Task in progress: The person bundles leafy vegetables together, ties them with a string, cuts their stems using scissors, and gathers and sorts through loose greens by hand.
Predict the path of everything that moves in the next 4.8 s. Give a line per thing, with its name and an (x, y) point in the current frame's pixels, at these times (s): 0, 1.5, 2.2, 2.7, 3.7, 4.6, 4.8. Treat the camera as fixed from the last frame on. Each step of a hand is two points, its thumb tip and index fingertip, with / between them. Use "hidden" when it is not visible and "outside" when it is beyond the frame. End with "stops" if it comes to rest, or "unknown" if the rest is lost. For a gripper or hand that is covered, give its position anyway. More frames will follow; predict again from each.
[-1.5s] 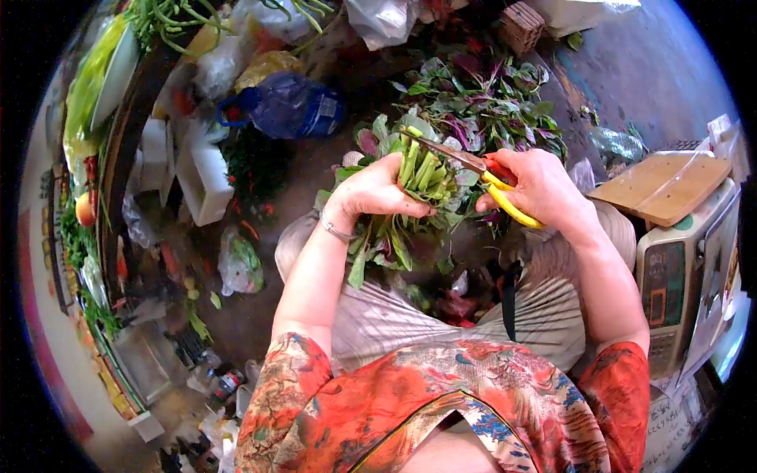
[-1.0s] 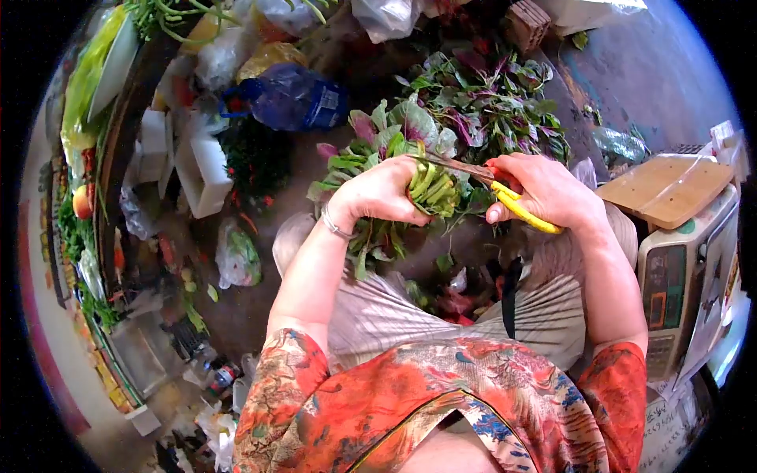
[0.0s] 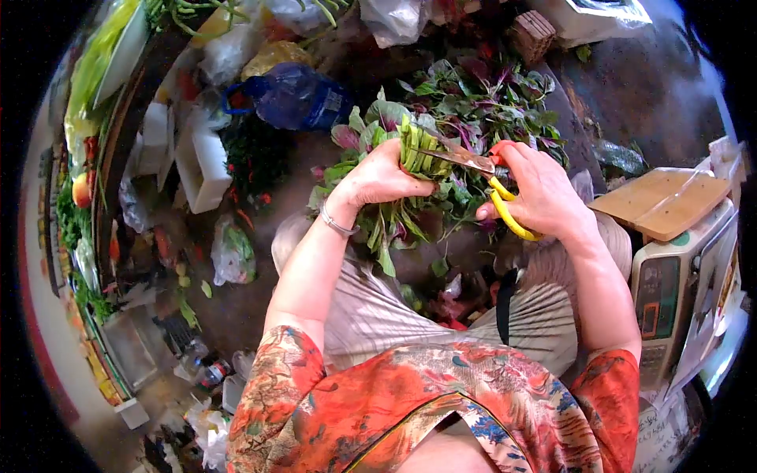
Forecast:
red and yellow handled scissors: (488, 169) (497, 155) (514, 148) (487, 142) (512, 166) (417, 247) (405, 237)
thick bundle of amaranth greens: (400, 171) (396, 161) (388, 150) (390, 130) (399, 122) (212, 263) (226, 282)
left hand: (436, 190)/(441, 160) (436, 176)/(441, 151) (429, 176)/(433, 155) (426, 161)/(429, 131) (328, 120)/(323, 105) (176, 296)/(156, 293) (187, 313)/(168, 311)
right hand: (480, 215)/(502, 158) (486, 192)/(508, 145) (492, 174)/(513, 156) (484, 188)/(504, 143) (530, 98)/(529, 125) (476, 100)/(492, 129) (461, 100)/(478, 128)

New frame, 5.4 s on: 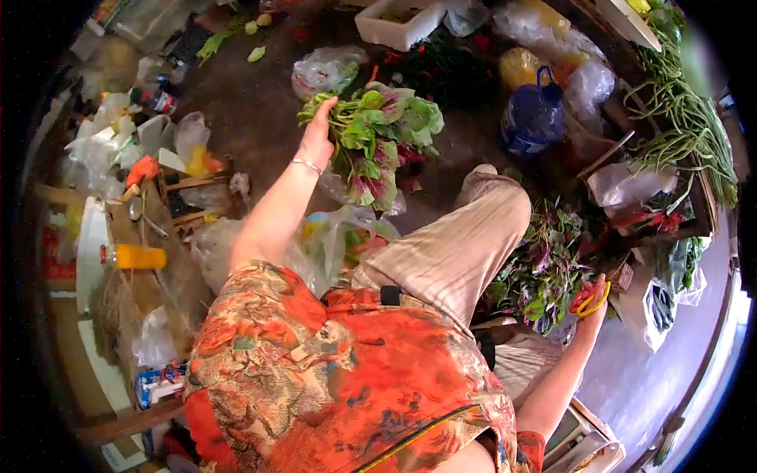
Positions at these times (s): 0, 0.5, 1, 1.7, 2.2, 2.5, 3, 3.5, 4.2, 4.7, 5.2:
red and yellow handled scissors: (595, 292) (586, 296) (586, 295) (489, 309) (475, 293) (484, 292) stops
thick bundle of amaranth greens: (374, 136) (385, 159) (385, 159) (385, 159) (385, 159) (385, 159) (385, 159) (385, 159) hidden hidden hidden
small bunch of purple-green amaranth stalks: hidden hidden hidden hidden hidden hidden hidden (593, 248) (592, 271) (588, 263) (601, 251)
left hand: (334, 97)/(343, 101) (298, 166)/(304, 167) (487, 83)/(475, 71) (615, 177)/(618, 173) (598, 171)/(598, 170) (598, 176)/(597, 175) (603, 185)/(601, 186) (608, 214)/(608, 202) (615, 249)/(615, 249) (610, 244)/(610, 241) (618, 226)/(615, 223)
right hand: (606, 274)/(588, 284) (596, 274)/(581, 288) (583, 279)/(578, 290) (491, 308)/(493, 298) (477, 297)/(475, 295) (519, 234)/(523, 233) (529, 257)/(543, 250) (583, 260)/(589, 242) (612, 253)/(607, 251) (617, 259)/(612, 259) (617, 254)/(614, 248)

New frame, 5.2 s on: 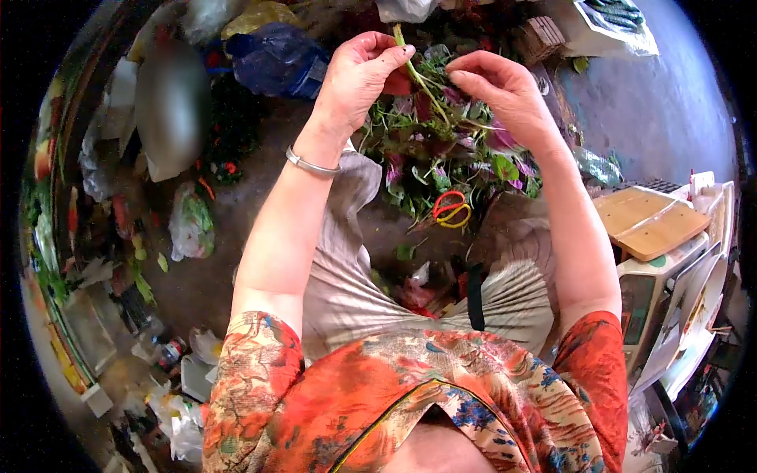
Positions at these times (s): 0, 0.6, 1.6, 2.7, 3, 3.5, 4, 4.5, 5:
small bunch of purple-green amaranth stalks: (435, 104) (427, 108) (377, 64) (413, 91) (413, 102) (422, 103) (382, 79) (388, 84) (379, 66)
left hand: (410, 48)/(407, 48) (435, 69)/(429, 76) (304, 16)/(312, 22) (359, 18)/(359, 27) (386, 27)/(381, 34) (402, 32)/(396, 39) (321, 16)/(323, 23) (326, 17)/(326, 24) (303, 23)/(317, 27)
right hand: (458, 77)/(451, 70) (445, 92)/(443, 88) (474, 86)/(469, 87) (440, 70)/(408, 90) (430, 79)/(423, 86) (436, 87)/(432, 88) (436, 152)/(433, 140) (449, 87)/(444, 91) (471, 116)/(477, 110)

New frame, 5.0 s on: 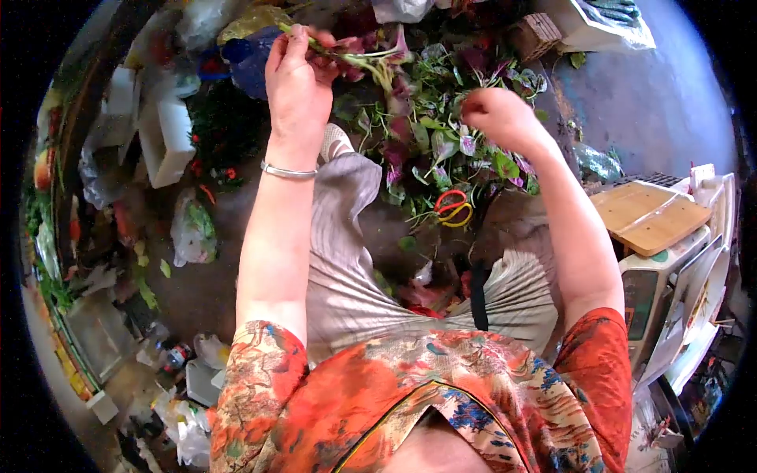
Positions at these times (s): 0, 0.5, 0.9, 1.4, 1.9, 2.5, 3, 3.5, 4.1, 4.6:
small bunch of purple-green amaranth stalks: (376, 69) (361, 100) (381, 86) (382, 125) (397, 139) (386, 83) (364, 83) (418, 123) (427, 137) (396, 113)
handful of broad-leaved amaranth: hidden hidden (482, 72) (486, 97) (534, 87) (478, 127) (538, 85) (510, 80) (499, 102) (518, 82)
left hand: (299, 27)/(312, 31) (354, 56)/(355, 55) (378, 70)/(376, 65) (401, 72)/(401, 72) (409, 86)/(423, 65) (389, 29)/(405, 31) (351, 23)/(351, 26) (449, 75)/(447, 61) (462, 120)/(460, 104) (420, 65)/(416, 59)
right hand: (470, 116)/(475, 109) (493, 93)/(485, 87) (490, 105)/(482, 97) (517, 114)/(512, 99) (582, 110)/(555, 83) (521, 116)/(503, 99) (556, 66)/(554, 62) (512, 69)/(504, 55) (488, 103)/(475, 80) (503, 73)/(502, 65)

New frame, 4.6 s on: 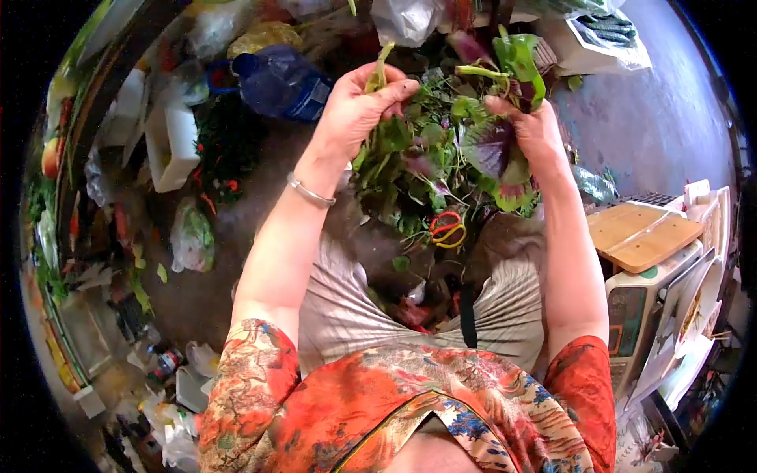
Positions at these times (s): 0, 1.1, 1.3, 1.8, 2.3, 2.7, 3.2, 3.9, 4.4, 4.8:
small bunch of purple-green amaranth stalks: (390, 136) (416, 136) (432, 148) (426, 124) (426, 134) (427, 141) (408, 143) (407, 114) (439, 146) (448, 155)
handful of broad-leaved amaranth: (506, 106) (519, 72) (481, 81) (501, 82) (530, 77) (496, 82) (515, 89) (579, 98) (569, 85) (551, 88)
left hand: (414, 91)/(410, 85) (425, 89)/(427, 85) (439, 108)/(444, 97) (452, 140)/(461, 119) (427, 86)/(425, 80) (439, 88)/(436, 73) (434, 96)/(428, 81) (399, 66)/(415, 73) (452, 106)/(460, 101) (458, 125)/(464, 123)
right hand: (492, 98)/(492, 90) (486, 87)/(479, 76) (461, 111)/(460, 95) (478, 123)/(471, 109) (506, 102)/(501, 94) (468, 116)/(466, 104) (482, 113)/(485, 101) (590, 77)/(582, 82) (577, 68)/(556, 86) (565, 68)/(545, 49)

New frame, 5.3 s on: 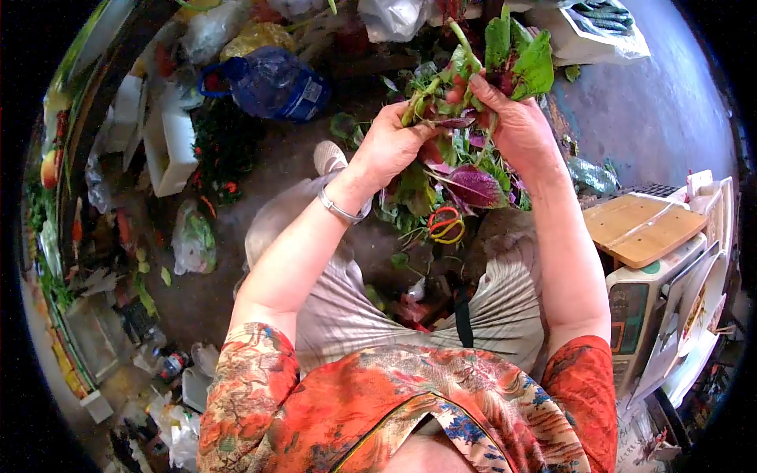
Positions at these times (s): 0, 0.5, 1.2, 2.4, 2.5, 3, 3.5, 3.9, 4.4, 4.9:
small bunch of purple-green amaranth stalks: (434, 154) (424, 152) (321, 110) (325, 124) (323, 127) (309, 139) (299, 125) (293, 127) (296, 133) (346, 151)
handful of broad-leaved amaranth: (509, 65) (453, 93) hidden hidden hidden hidden hidden hidden hidden hidden
loose heap of amaranth greens: (467, 151) (467, 151) (467, 151) (433, 118) (429, 118) (407, 149) (413, 134) (408, 133) (411, 137) (343, 178)
left hand: (439, 118)/(447, 111) (429, 104)/(441, 99) (296, 57)/(309, 71) (334, 112)/(329, 101) (332, 110)/(327, 100) (310, 103)/(308, 96) (307, 109)/(302, 103) (300, 117)/(295, 109) (304, 114)/(301, 105) (358, 96)/(354, 99)
right hand: (482, 73)/(470, 65) (436, 128)/(428, 113) (467, 170)/(469, 144) (456, 130)/(452, 118) (460, 124)/(460, 110) (474, 207)/(459, 170) (425, 106)/(416, 87) (405, 131)/(404, 126) (427, 154)/(429, 143) (448, 146)/(455, 122)

